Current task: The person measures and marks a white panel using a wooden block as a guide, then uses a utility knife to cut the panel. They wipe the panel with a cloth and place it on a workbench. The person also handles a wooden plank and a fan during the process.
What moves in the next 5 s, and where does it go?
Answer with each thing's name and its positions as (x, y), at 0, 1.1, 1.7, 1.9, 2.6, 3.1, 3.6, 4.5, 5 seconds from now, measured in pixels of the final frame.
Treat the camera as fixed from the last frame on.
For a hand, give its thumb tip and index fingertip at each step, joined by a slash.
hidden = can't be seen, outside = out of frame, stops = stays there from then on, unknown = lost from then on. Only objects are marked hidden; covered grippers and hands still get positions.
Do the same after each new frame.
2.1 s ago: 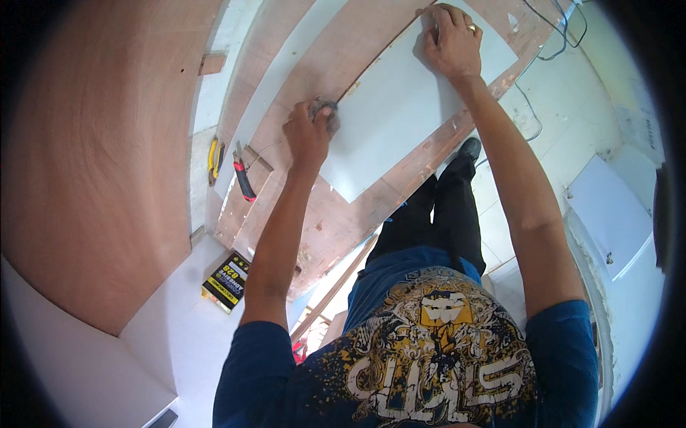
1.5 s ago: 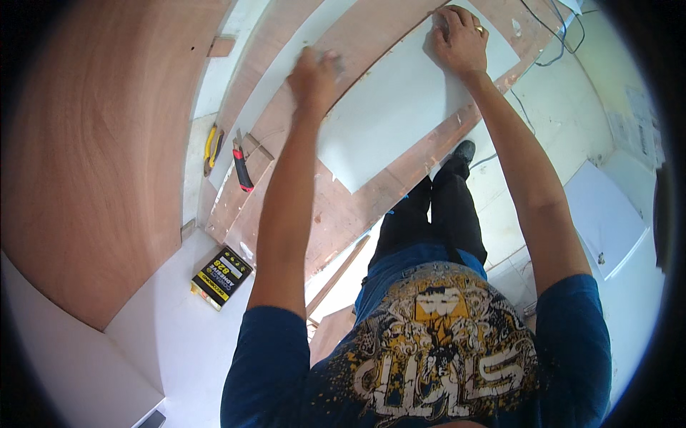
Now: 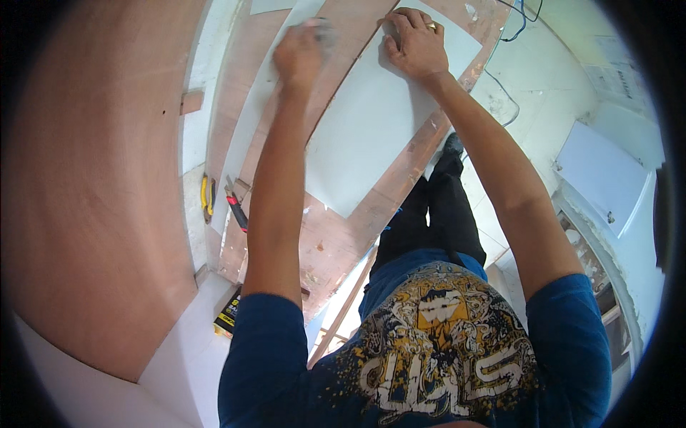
crumpled gray cloth: (322, 34) (329, 121) (317, 66) (332, 127) (341, 39) (385, 50) outside (320, 73) (337, 45)
white rectangular panel: (377, 116) (387, 109) (383, 114) (388, 110) (391, 103) (403, 96) (393, 91) (395, 96) (398, 98)
left hand: (310, 25)/(308, 38) (334, 116)/(326, 117) (308, 32)/(304, 39) (323, 103)/(318, 101) (326, 9)/(322, 11) (375, 26)/(371, 24) outside (345, 63)/(336, 49) (375, 10)/outside
right hand: (391, 36)/(390, 13) (389, 36)/(393, 21) (396, 33)/(404, 21) (389, 31)/(396, 19) (400, 34)/(408, 10) (433, 26)/(434, 14) (436, 19)/(437, 3) (436, 20)/(435, 2) (430, 21)/(431, 5)

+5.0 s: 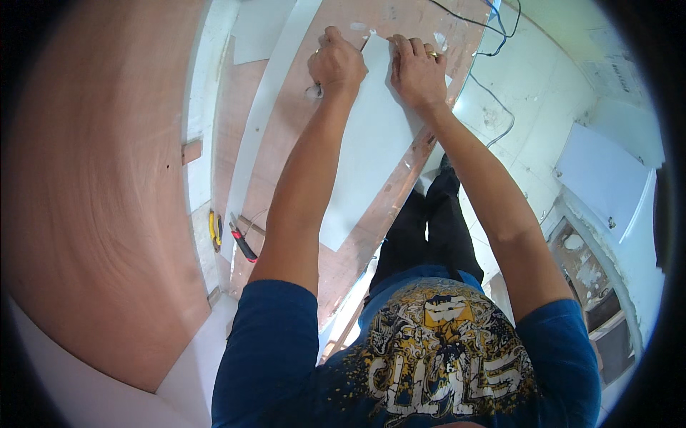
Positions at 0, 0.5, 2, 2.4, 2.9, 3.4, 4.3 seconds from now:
crumpled gray cloth: (315, 89) (304, 145) (287, 199) (291, 160) (280, 218) (276, 205) (273, 190)
white rectangular panel: (373, 139) (374, 138) (370, 147) (362, 151) (361, 155) (361, 152) (360, 158)
left hand: (347, 49)/(333, 37) (326, 105)/(319, 95) (302, 160)/(293, 149) (313, 127)/(309, 120) (270, 201)/(259, 197) (291, 163)/(283, 155) (298, 156)/(293, 144)
right hand: (398, 56)/(398, 38) (402, 57)/(401, 39) (404, 52)/(410, 33) (393, 50)/(404, 31) (396, 45)/(406, 27) (393, 48)/(404, 29) (395, 49)/(405, 35)

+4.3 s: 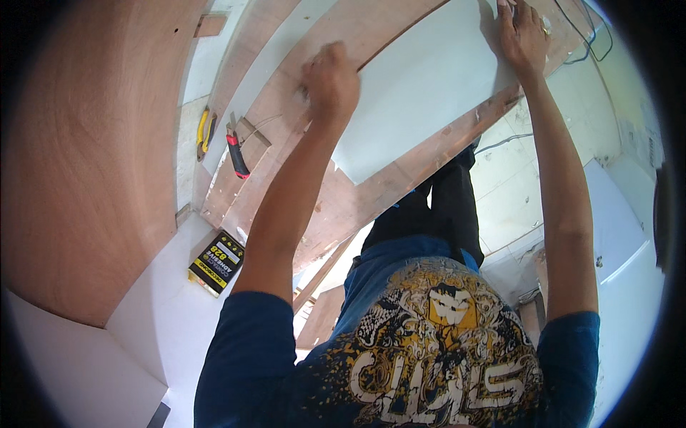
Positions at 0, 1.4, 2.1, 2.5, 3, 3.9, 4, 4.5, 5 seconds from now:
crumpled gray cloth: (303, 92) (292, 120) (296, 96) (314, 83) (339, 67) (270, 157) stops
left hand: (342, 65)/(341, 49) (330, 90)/(325, 80) (338, 75)/(333, 60) (288, 109)/(278, 99) (376, 43)/(370, 25) (325, 117)/(316, 113) (318, 118)/(310, 117) (333, 101)/(327, 102) (311, 121)/(309, 120)
right hand: (506, 4)/outside (503, 5)/(510, 4) (503, 5)/(515, 2) (505, 4)/(513, 0) (500, 1)/outside (498, 3)/outside (498, 2)/outside (498, 6)/outside (493, 10)/outside

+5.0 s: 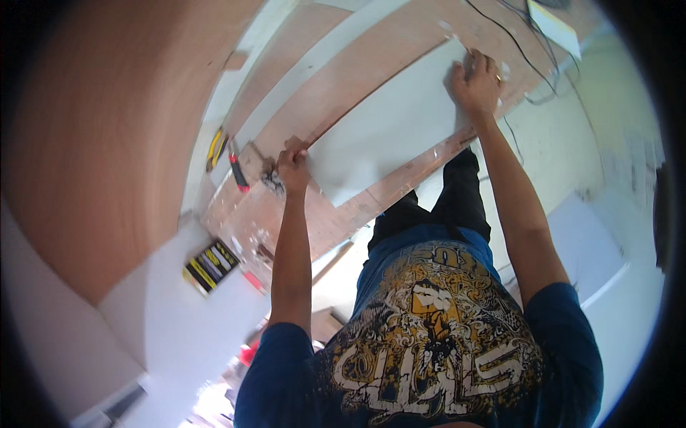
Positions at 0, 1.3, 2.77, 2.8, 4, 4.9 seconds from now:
crumpled gray cloth: (272, 180) (248, 199) (435, 167) (435, 165) (344, 213) (334, 212)
white rectangular panel: (388, 124) (391, 125) (396, 134) (396, 135) (397, 157) (395, 154)
left hand: (303, 153)/(301, 151) (264, 179)/(248, 180) (432, 152)/(421, 162) (433, 151)/(422, 161) (347, 197)/(357, 203) (334, 204)/(349, 208)
right hand: (458, 63)/(474, 48) (331, 124)/(320, 96) (396, 99)/(395, 80) (399, 101)/(397, 81) (394, 161)/(372, 154) (397, 159)/(375, 152)

